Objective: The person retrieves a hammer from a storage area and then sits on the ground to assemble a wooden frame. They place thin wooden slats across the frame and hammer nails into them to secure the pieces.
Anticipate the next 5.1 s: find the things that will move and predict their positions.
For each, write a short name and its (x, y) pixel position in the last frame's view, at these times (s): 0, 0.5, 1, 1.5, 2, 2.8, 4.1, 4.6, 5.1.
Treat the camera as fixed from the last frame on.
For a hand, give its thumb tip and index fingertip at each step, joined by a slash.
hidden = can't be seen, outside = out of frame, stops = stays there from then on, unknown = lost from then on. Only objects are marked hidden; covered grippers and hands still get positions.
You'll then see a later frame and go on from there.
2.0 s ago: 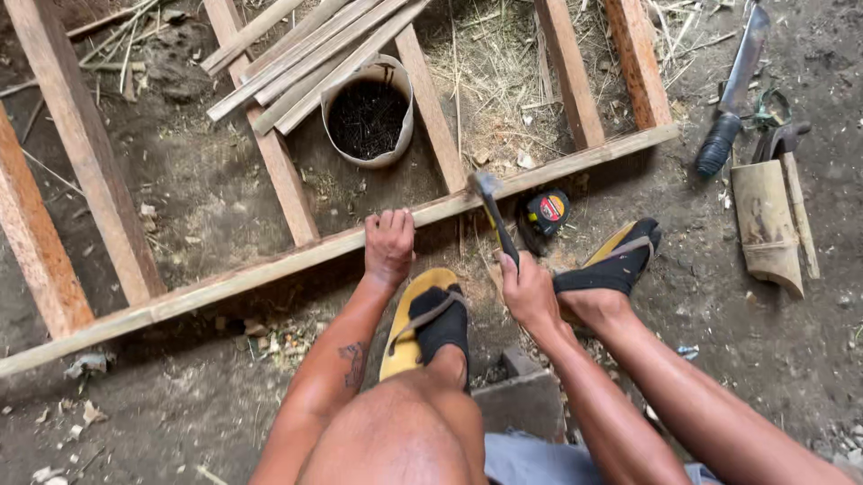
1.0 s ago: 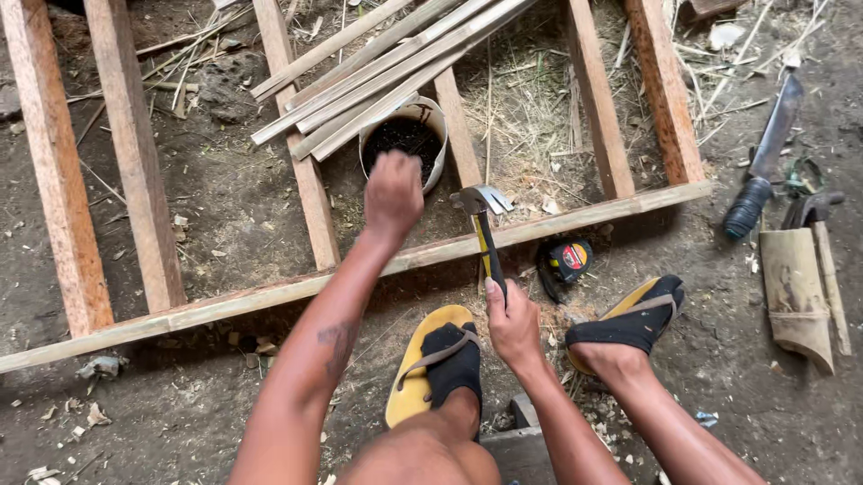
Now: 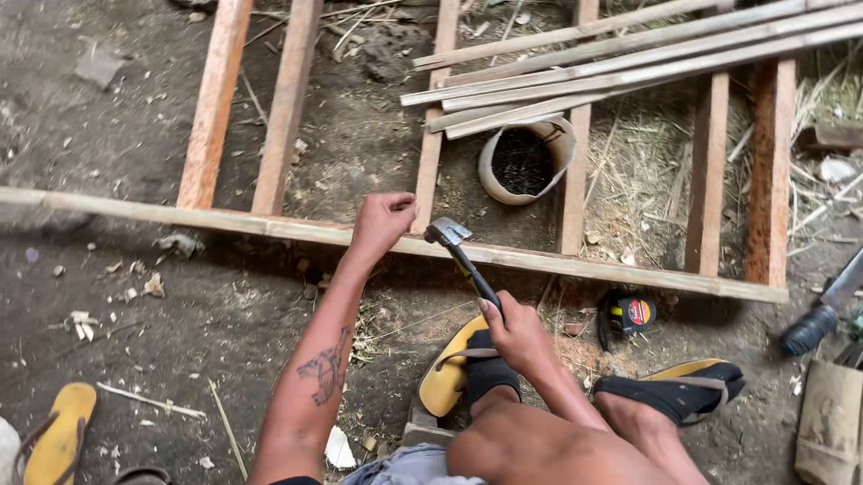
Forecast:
claw hammer with yellow-black handle: (468, 267) (467, 269) (447, 272) (461, 269) (467, 274) (464, 281) (567, 233) (501, 230) (312, 244)
left hand: (417, 205)/(412, 190) (418, 245)/(420, 245) (416, 241)/(423, 238) (405, 250)/(407, 236) (394, 252)/(399, 233) (405, 266)/(393, 222) (517, 175)/(519, 178) (444, 205)/(439, 206) (243, 230)/(240, 226)
right hand: (486, 304)/(495, 315) (478, 301)/(494, 322) (461, 304)/(477, 310) (472, 304)/(485, 316) (469, 298)/(473, 289) (477, 310)/(487, 309) (564, 267)/(556, 292) (506, 265)/(505, 291) (332, 271)/(361, 285)

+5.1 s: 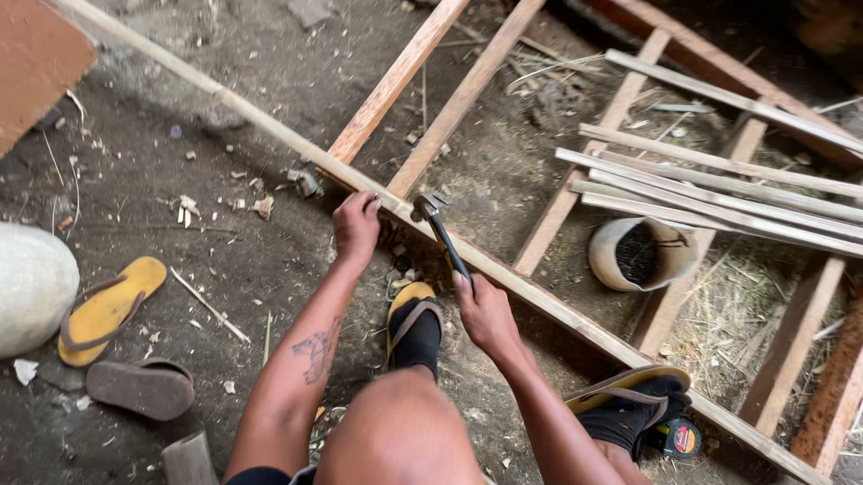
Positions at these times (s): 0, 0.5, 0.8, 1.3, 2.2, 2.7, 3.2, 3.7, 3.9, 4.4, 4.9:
claw hammer with yellow-black handle: (446, 242) (427, 208) (421, 206) (431, 230) (419, 219) (409, 195) (448, 191) (473, 205) (444, 208) (429, 199) (423, 202)
left hand: (378, 199)/(376, 195) (389, 194)/(391, 190) (386, 194)/(390, 191) (365, 205)/(372, 182) (318, 166)/(320, 150) (318, 170)/(319, 148) (318, 170)/(318, 143) (322, 174)/(323, 149) (331, 179)/(316, 148) (368, 226)/(366, 222) (365, 221)/(360, 207)
right hand: (457, 275)/(469, 297) (434, 244)/(443, 261) (429, 235)/(435, 257) (439, 259)/(452, 278) (428, 244)/(440, 270) (415, 223)/(432, 242) (443, 238)/(439, 255) (450, 252)/(442, 254) (441, 253)/(435, 267) (429, 240)/(431, 259) (424, 242)/(421, 262)

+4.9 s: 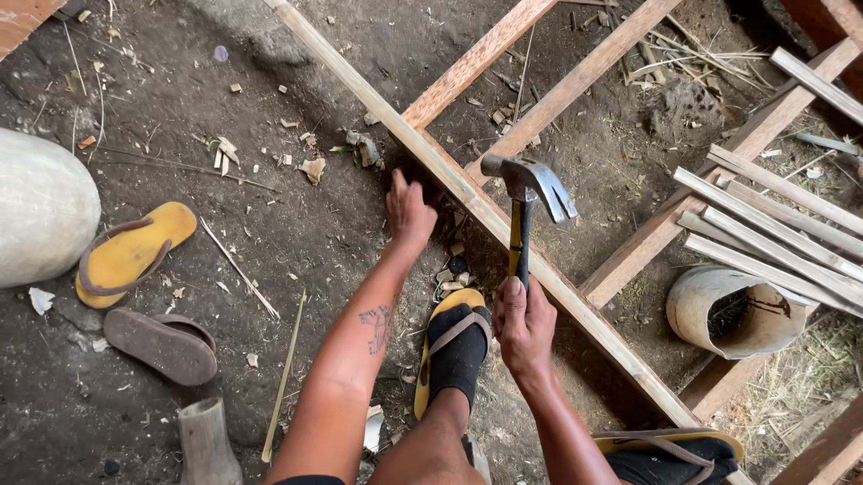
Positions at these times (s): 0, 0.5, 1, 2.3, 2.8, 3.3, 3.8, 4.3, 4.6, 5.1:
claw hammer with yellow-black handle: (520, 229) (515, 244) (493, 245) (615, 285) (744, 372) (739, 370) (750, 374) (671, 286) (496, 202) (462, 170)
left hand: (421, 206)/(419, 187) (425, 211)/(423, 209) (406, 156)/(382, 146) (513, 166)/(508, 140) (729, 327)/(727, 329) (737, 304)/(732, 308) (749, 320)/(750, 318) (614, 175)/(618, 162) (432, 105)/(433, 86) (410, 125)/(412, 126)
right hand: (513, 281)/(500, 298) (511, 291)/(500, 311) (494, 284)/(497, 299) (606, 321)/(586, 340) (720, 388)/(683, 384) (715, 385)/(681, 381) (721, 388)/(685, 382) (655, 316)/(620, 326) (506, 241)/(505, 266) (477, 208)/(483, 239)

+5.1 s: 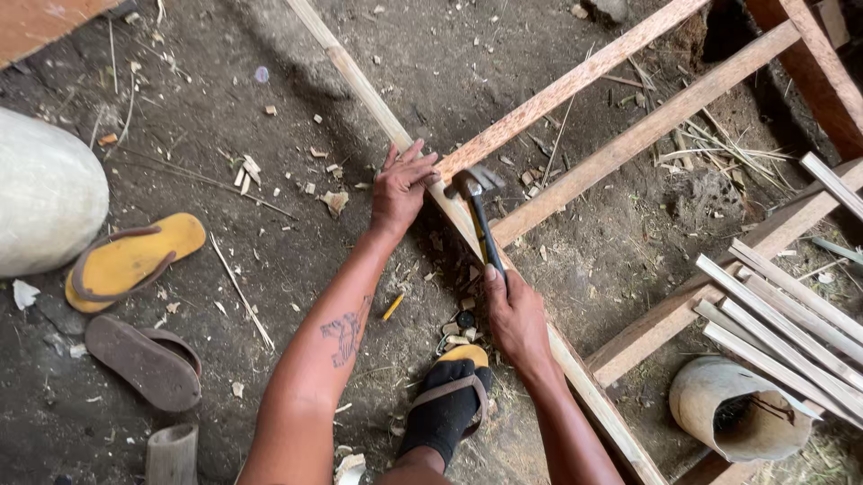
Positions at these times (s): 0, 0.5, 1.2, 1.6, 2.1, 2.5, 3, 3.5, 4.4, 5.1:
claw hammer with yellow-black handle: (484, 232) (484, 216) (493, 237) (440, 263) (443, 236) (503, 220) (468, 212) (501, 211) outside (787, 456)
long pale bamboo slat: (782, 335) (782, 335) (782, 335) (782, 335) (782, 335) (782, 335) (782, 335) (782, 335) (782, 335) (833, 376)
left hand: (436, 175)/(438, 176) (435, 173)/(438, 166) (427, 155)/(449, 150) (406, 172)/(435, 145) (411, 169)/(436, 148) (413, 177)/(446, 141) (408, 167)/(410, 158) (408, 167)/(407, 162) (679, 342)/(679, 338) (810, 380)/(812, 366)
right hand: (494, 273)/(495, 304) (483, 250)/(482, 270) (496, 274)/(499, 302) (483, 286)/(478, 264) (480, 275)/(476, 245) (499, 262)/(491, 271) (482, 245)/(485, 252) (486, 249)/(483, 264) outside (783, 470)/(797, 469)

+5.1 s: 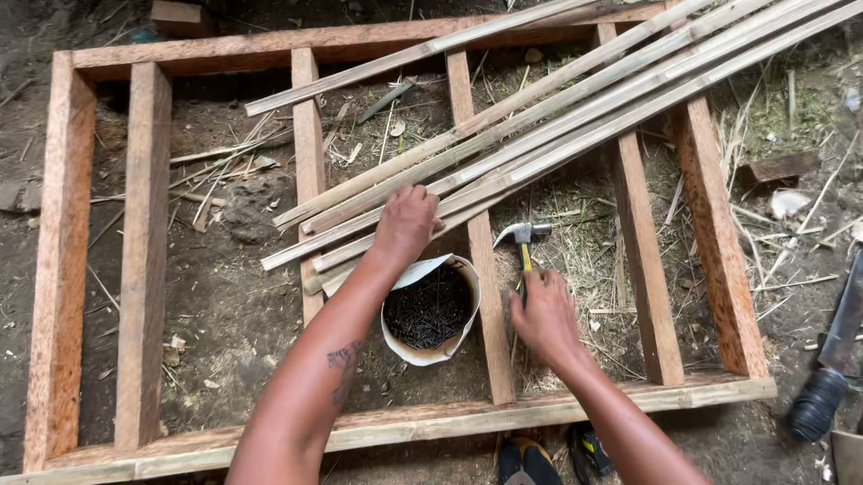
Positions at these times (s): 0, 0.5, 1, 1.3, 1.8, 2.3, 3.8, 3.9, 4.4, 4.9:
claw hammer with yellow-black handle: (526, 263) (534, 306) stops
long greenish bamboo slat: (573, 150) (573, 150) (546, 183) (558, 187) (536, 178) (530, 195) (538, 183) (540, 181) (549, 173) (547, 168)
long pale bamboo slat: (526, 143) (508, 150) (505, 149) (494, 148) (494, 148) (482, 148) (511, 137) (515, 135) (521, 144) (521, 137)
left hand: (442, 221)/(429, 213) (413, 206)/(421, 201) (447, 217)/(429, 190) (465, 229)/(450, 233) (458, 214)/(447, 224) (444, 190)/(430, 170) (428, 188)/(415, 179) (422, 193)/(409, 198) (426, 173)/(426, 166) (433, 195)/(426, 185)
right hand: (513, 292)/(529, 272) (493, 233)/(498, 218) (500, 196)/(508, 196) (505, 188)/(519, 189) (517, 204)/(527, 186) (520, 202)/(529, 203) (483, 201)/(475, 180) (484, 202)/(477, 179) (477, 191)/(479, 171) (473, 194)/(477, 152)

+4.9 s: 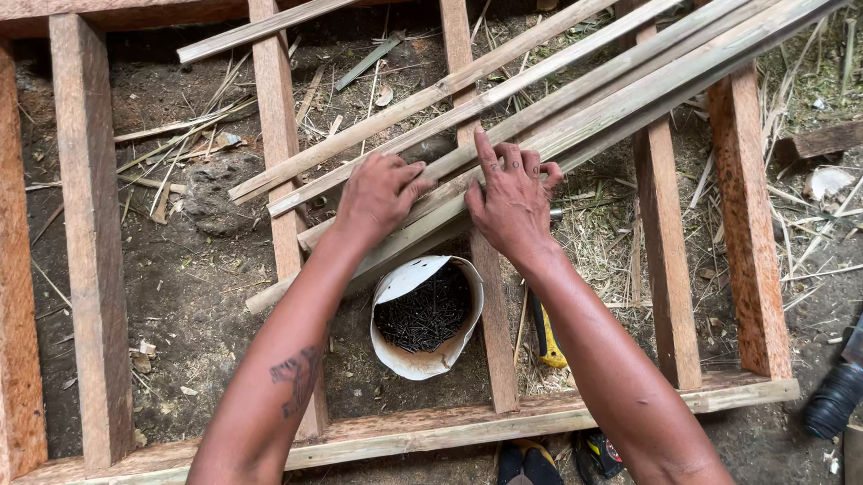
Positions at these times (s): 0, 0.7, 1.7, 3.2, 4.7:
long tan bamboo slat: (479, 104) (477, 105) (488, 177) (30, 463) outside
long pale bamboo slat: (533, 117) (547, 132) stops
left hand: (427, 186)/(418, 173) (382, 167)/(393, 167) (300, 222)/(307, 270) outside (224, 387)/(204, 411)
right hand: (474, 187)/(479, 136) (472, 185)/(470, 150) (655, 111)/(633, 97) (423, 200)/(406, 199) (506, 440)/(510, 387)

